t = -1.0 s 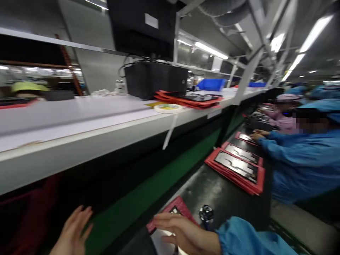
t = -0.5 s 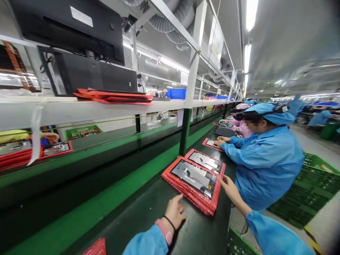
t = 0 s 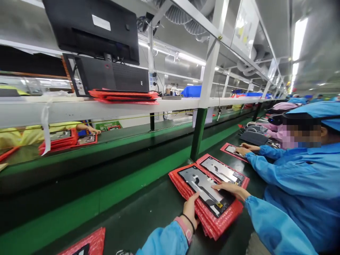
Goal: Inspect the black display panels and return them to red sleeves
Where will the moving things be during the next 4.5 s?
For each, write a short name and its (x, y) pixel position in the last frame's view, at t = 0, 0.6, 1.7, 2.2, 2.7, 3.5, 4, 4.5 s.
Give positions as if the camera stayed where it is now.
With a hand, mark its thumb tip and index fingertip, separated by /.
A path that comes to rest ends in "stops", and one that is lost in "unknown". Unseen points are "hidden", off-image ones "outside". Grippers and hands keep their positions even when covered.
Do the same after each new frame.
black display panel: (205, 189) (126, 217) outside outside outside outside outside outside
red bubble-wrap sleeve: (205, 193) outside hidden hidden hidden hidden hidden hidden
stack of red sleeves with panels: (203, 200) outside hidden hidden hidden hidden hidden hidden
left hand: (197, 192)/(199, 194) (82, 239)/(92, 237) unknown
right hand: (212, 185)/(211, 187) (135, 237)/(129, 246) unknown

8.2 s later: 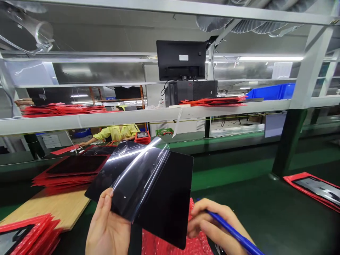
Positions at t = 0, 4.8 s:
black display panel: (146, 193) (204, 214)

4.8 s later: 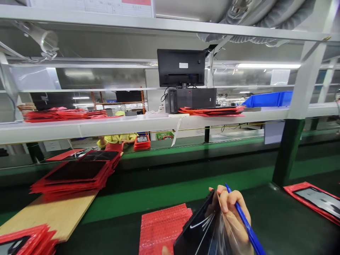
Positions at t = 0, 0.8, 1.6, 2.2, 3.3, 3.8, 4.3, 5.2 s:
black display panel: (201, 230) (196, 243) outside (193, 253) outside outside outside outside
red bubble-wrap sleeve: (161, 230) (161, 230) (161, 230) (161, 230) (161, 230) (161, 230) outside outside
blue pen: (244, 220) (247, 220) hidden hidden (240, 253) outside outside outside
right hand: (225, 207)/(233, 208) (217, 199)/(227, 201) unknown

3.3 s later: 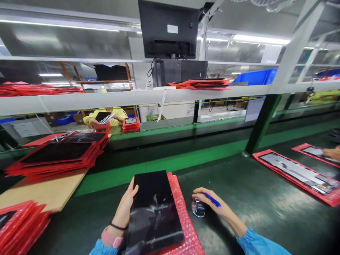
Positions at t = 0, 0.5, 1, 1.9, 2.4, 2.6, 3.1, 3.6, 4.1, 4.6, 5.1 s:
black display panel: (153, 211) (161, 220) (153, 222) (87, 237) (85, 234) stops
black display panel: hidden hidden hidden (161, 225) (161, 225) (161, 225) (164, 225) (157, 195) (148, 185) (151, 186) (144, 172)
red bubble-wrap sleeve: (178, 216) (178, 216) (158, 221) (92, 238) (82, 209) stops
blue pen: (211, 199) (215, 207) (193, 226) (199, 227) (198, 225) (199, 222) (201, 218) (238, 200) (214, 206) (207, 202) (212, 193)
left hand: (139, 181)/(137, 175) (139, 193)/(139, 189) (139, 202)/(133, 210) (79, 226)/(78, 217) (129, 223)/(130, 215) (139, 225)/(140, 213) (158, 224)/(157, 208) (140, 183)/(138, 170) (131, 175)/(127, 164) (135, 178)/(129, 164) (138, 186)/(139, 181)
right hand: (197, 193)/(195, 193) (200, 193)/(197, 189) (177, 232)/(177, 227) (176, 232)/(186, 238) (179, 229)/(187, 235) (176, 220)/(186, 229) (180, 210)/(183, 219) (210, 168)/(199, 166) (180, 202)/(172, 189) (177, 187)/(177, 188) (186, 173)/(180, 161)

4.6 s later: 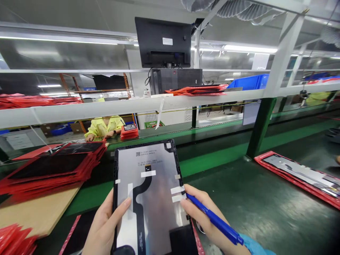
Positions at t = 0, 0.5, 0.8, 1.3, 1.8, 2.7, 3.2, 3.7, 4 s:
black display panel: (151, 202) (143, 186) (162, 201) (166, 196) (167, 196) (135, 202) (126, 206) (133, 206) (139, 207)
blue pen: (214, 218) (218, 207) (216, 200) (221, 217) (229, 225) (211, 235) (217, 239) (207, 235) (197, 236)
left hand: (133, 193)/(127, 177) (137, 203)/(138, 196) (141, 213)/(162, 205) unknown
right hand: (180, 202)/(179, 202) (189, 185)/(181, 171) (198, 196)/(179, 184) (196, 212)/(179, 179) (207, 223)/(182, 187) (176, 231)/(172, 205) (182, 230)/(172, 227) (172, 230)/(166, 222) outside/(153, 208)

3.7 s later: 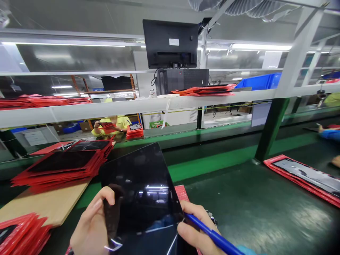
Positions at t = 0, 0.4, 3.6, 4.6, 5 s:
black display panel: (141, 202) (146, 204) (183, 215) (180, 227) (182, 231)
blue pen: (214, 235) (203, 236) (225, 185) (213, 179) (217, 180)
right hand: (179, 228)/(171, 221) outside/(159, 206) (203, 181)/(211, 180) (192, 177)/(198, 176) (195, 179)/(200, 174)

